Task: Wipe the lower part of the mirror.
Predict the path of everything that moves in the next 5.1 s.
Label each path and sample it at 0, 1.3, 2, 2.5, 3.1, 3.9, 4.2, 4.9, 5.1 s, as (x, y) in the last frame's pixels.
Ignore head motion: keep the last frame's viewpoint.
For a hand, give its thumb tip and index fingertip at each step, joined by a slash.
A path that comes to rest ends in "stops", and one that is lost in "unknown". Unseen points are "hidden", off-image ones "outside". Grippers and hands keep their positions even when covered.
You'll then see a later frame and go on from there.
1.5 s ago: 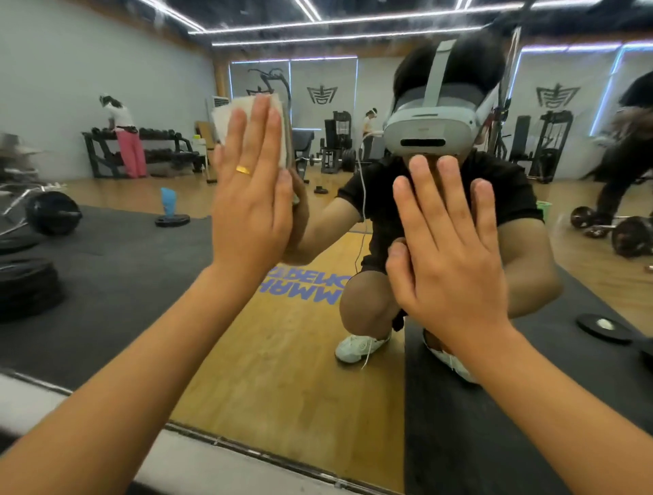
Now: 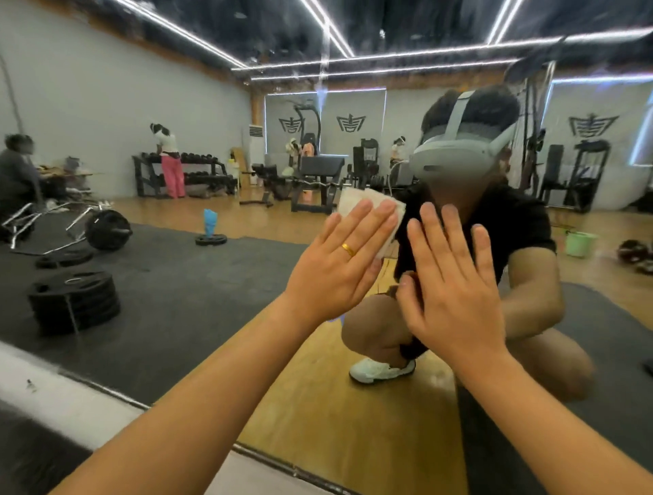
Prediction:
folded white paper towel: (368, 218) (325, 170) (259, 182) (234, 186) (146, 165) (145, 178) (113, 176) (107, 188) (100, 101)
left hand: (376, 253)/(387, 211) (347, 203)/(342, 153) (260, 216)/(268, 176) (243, 214)/(242, 173) (152, 161)/(124, 141) (160, 178)/(131, 155) (115, 171)/(89, 150) (120, 180)/(98, 155) (111, 101)/(90, 69)
right hand: (414, 269)/(423, 215) (412, 266)/(420, 213) (410, 264)/(419, 212) (304, 241)/(293, 196) (299, 239)/(291, 191) (234, 257)/(217, 215) (224, 257)/(211, 218) stops

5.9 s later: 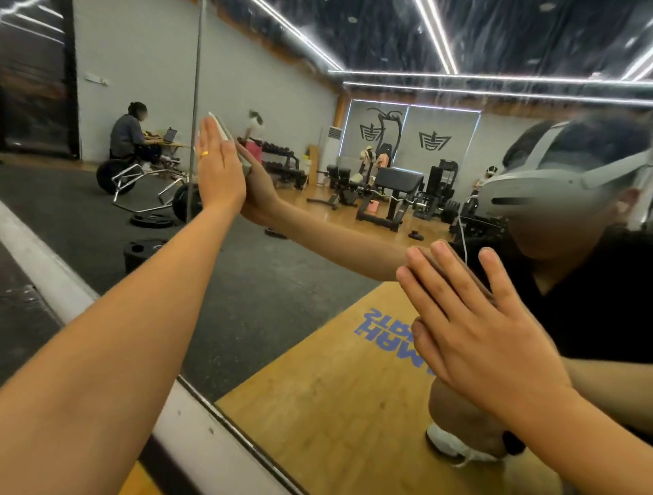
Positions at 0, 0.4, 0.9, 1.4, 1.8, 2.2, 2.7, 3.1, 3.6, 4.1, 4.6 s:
folded white paper towel: (225, 145) (217, 225) (221, 240) (280, 255) (319, 302) (350, 336) (339, 341) (324, 333) (349, 355) (405, 382) (495, 424)
left hand: (223, 136)/(206, 114) (217, 218)/(200, 201) (223, 234)/(205, 216) (288, 264)/(270, 226) (331, 314)/(309, 275) (355, 355)/(332, 306) (304, 371)/(282, 342) (314, 376)/(283, 358) (306, 380)/(282, 352) stops
right hand: (423, 314)/(417, 256) (421, 313)/(418, 253) (417, 311)/(410, 254) (419, 316)/(412, 258) (421, 313)/(413, 257) (428, 321)/(418, 264) (352, 393)/(349, 345) (314, 375)/(324, 343) (358, 391)/(340, 342) (419, 420)/(391, 369) (505, 463)/(487, 407)

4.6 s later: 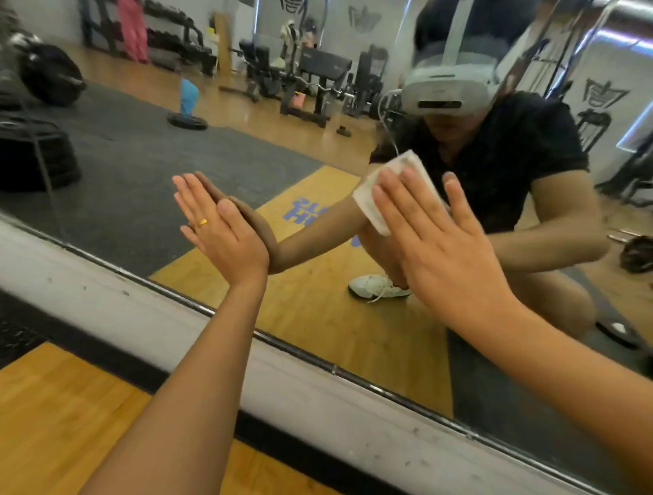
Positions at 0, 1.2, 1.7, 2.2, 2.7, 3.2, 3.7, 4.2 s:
folded white paper towel: (397, 194) (503, 228) (558, 273) (582, 284) (629, 263) (628, 238) outside outside
left hand: (217, 203)/(185, 181) (414, 256)/(408, 199) (415, 256)/(395, 200) (408, 252)/(386, 197) (469, 308)/(486, 251) (453, 300)/(469, 248) (455, 302)/(469, 249) (588, 346)/(645, 298)
right hand: (403, 229)/(391, 176) (505, 263)/(500, 208) (570, 309)/(557, 256) (581, 322)/(580, 273) (621, 308)/(621, 251) (620, 282)/(607, 232) outside/(639, 228) outside

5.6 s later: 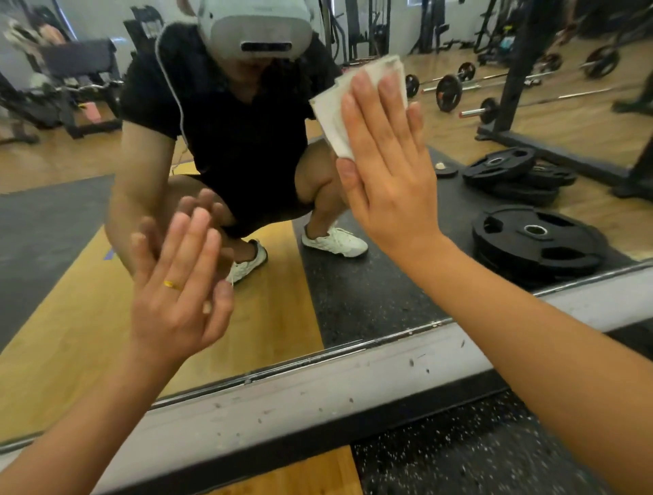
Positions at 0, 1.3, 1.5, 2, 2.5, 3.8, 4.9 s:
folded white paper towel: (362, 109) (591, 182) (576, 159) (643, 128) (633, 141) (652, 156) outside
left hand: (221, 269)/(210, 220) (414, 239)/(454, 201) (484, 205)/(521, 165) (489, 199)/(531, 154) (499, 201)/(541, 151) (456, 205)/(508, 162) (642, 176)/outside
right hand: (354, 141)/(363, 92) (566, 191)/(601, 171) (549, 173)/(581, 146) (613, 137)/(650, 123) (600, 155)/(639, 139) (640, 162)/outside outside

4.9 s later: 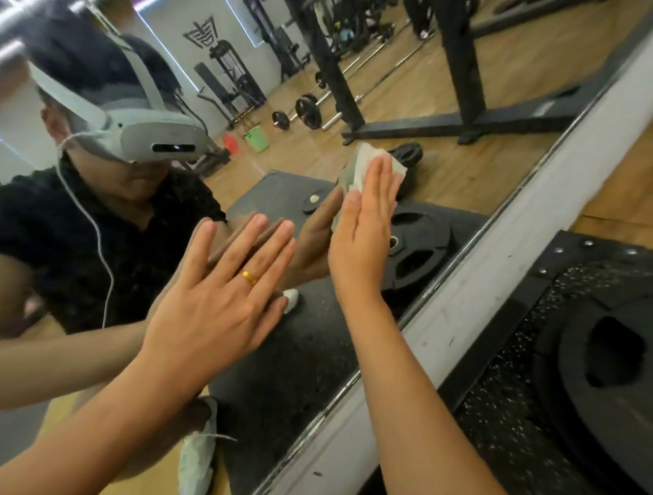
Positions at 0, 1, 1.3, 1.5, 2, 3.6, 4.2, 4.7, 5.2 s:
folded white paper towel: (375, 173) (394, 153) (433, 171) (439, 153) (469, 161) (504, 99) (567, 41) (592, 25) (565, 73)
left hand: (277, 287)/(279, 229) (275, 285)/(283, 236) (297, 278)/(306, 219) (307, 243)/(317, 185) (317, 244)/(328, 186) (370, 179)/(382, 113) (504, 138)/(485, 71) unknown
right hand: (358, 191)/(383, 159) (378, 169)/(398, 140) (417, 184)/(438, 159) (420, 161)/(440, 139) (455, 169)/(477, 151) (489, 103)/(506, 86) (561, 42)/(572, 33) (589, 29)/(601, 20) (565, 79)/(576, 64)

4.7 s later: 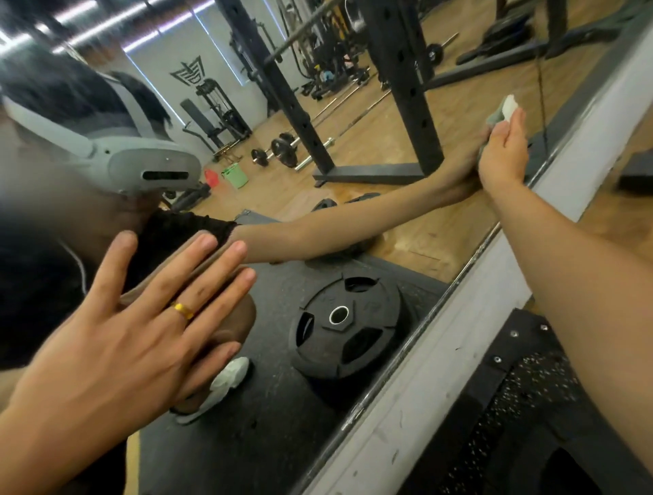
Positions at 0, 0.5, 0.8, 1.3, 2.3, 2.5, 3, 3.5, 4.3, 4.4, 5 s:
folded white paper towel: (509, 116) (489, 163) (469, 222) (464, 229) (399, 308) (330, 285) (119, 296) (118, 290) (288, 348) (306, 363) (335, 377)
right hand: (506, 122)/(519, 110) (488, 170)/(500, 153) (463, 232)/(476, 216) (458, 240)/(473, 225) (391, 321)/(410, 297) (318, 311)/(339, 275) (125, 345)/(136, 280) (117, 338)/(135, 278) (278, 375)/(304, 332) (295, 391)/(315, 350) (320, 401)/(346, 363)

